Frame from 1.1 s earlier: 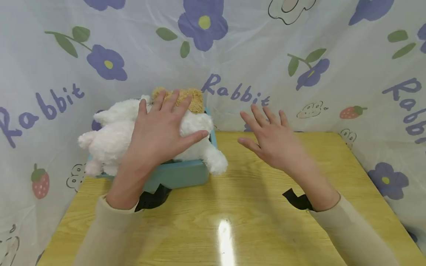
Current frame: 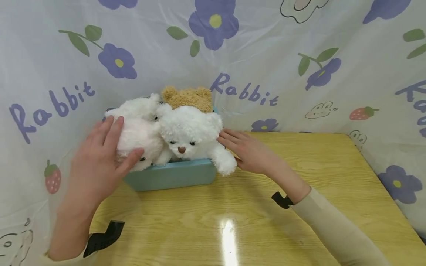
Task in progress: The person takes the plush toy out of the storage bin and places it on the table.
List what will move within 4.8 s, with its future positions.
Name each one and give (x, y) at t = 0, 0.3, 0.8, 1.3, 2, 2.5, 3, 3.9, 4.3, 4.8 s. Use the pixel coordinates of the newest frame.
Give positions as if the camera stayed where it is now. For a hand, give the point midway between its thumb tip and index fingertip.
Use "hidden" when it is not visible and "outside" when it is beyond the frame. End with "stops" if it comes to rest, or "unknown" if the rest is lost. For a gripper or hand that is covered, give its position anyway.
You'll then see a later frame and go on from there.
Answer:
blue plastic storage bin: (170, 167) (170, 167) (171, 167) (179, 165) (193, 163) (198, 163) stops
plain white teddy bear: (192, 140) (192, 140) (192, 140) (192, 140) (192, 140) (192, 140) (192, 140) (224, 135) (226, 133) (235, 128)
pale pink plush cat: (141, 144) (142, 145) (141, 145) (151, 143) (170, 141) (176, 141) stops
left hand: (129, 134) (131, 139) (132, 140) (141, 136) (160, 135) (168, 137) (172, 139) stops
right hand: (221, 147) (221, 150) (220, 153) (227, 154) (241, 161) (245, 161) (251, 133) (206, 134) (207, 132) (214, 127)

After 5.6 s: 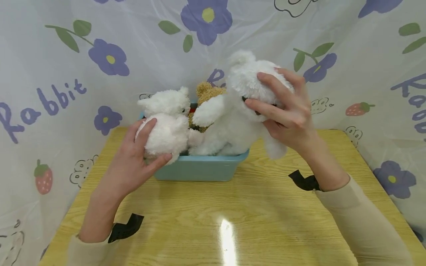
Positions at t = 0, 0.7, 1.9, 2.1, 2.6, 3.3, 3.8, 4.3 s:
plain white teddy bear: (243, 111) (272, 100) (289, 142) (282, 147) (274, 156) (271, 154) (269, 144) (269, 144)
left hand: (159, 139) (158, 144) (158, 145) (158, 145) (158, 145) (158, 145) (156, 146) (144, 146)
right hand: (248, 102) (291, 91) (285, 121) (273, 125) (261, 129) (259, 126) (255, 114) (200, 131)

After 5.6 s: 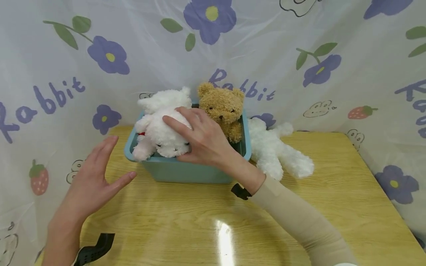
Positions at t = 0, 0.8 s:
pale pink plush cat: (166, 137) (213, 114)
left hand: (123, 155) (148, 154)
right hand: (166, 137) (221, 97)

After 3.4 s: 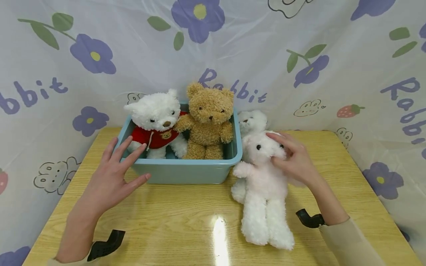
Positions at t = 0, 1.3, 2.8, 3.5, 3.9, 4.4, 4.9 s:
brown teddy bear: (208, 123) (208, 123) (207, 126) (204, 128) (207, 122) (240, 89) (323, 73)
right hand: (263, 146) (263, 139) (195, 111) (193, 115) (200, 107) (254, 68) (349, 45)

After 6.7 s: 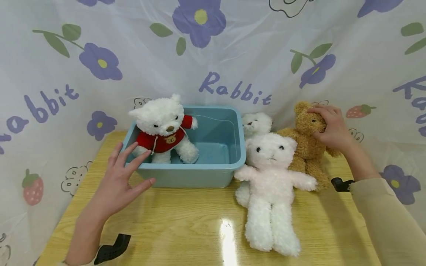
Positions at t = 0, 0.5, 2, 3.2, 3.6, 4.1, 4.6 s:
brown teddy bear: (308, 144) (307, 145) (299, 142) stops
right hand: (303, 122) (298, 122) (270, 97) (153, 111) (150, 128) (148, 130) (151, 124)

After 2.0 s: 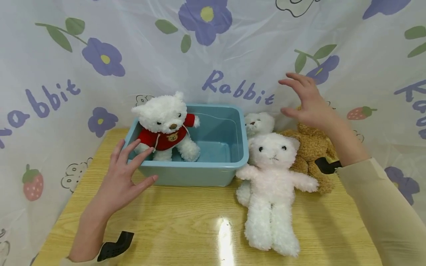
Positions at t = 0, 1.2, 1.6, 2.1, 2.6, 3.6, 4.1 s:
white teddy bear in red hoodie: (165, 129) (165, 129) (161, 134) (163, 137) (165, 134) (192, 111) (228, 79)
right hand: (273, 97) (156, 108) (153, 125) (150, 128) (153, 122) (183, 89) (229, 50)

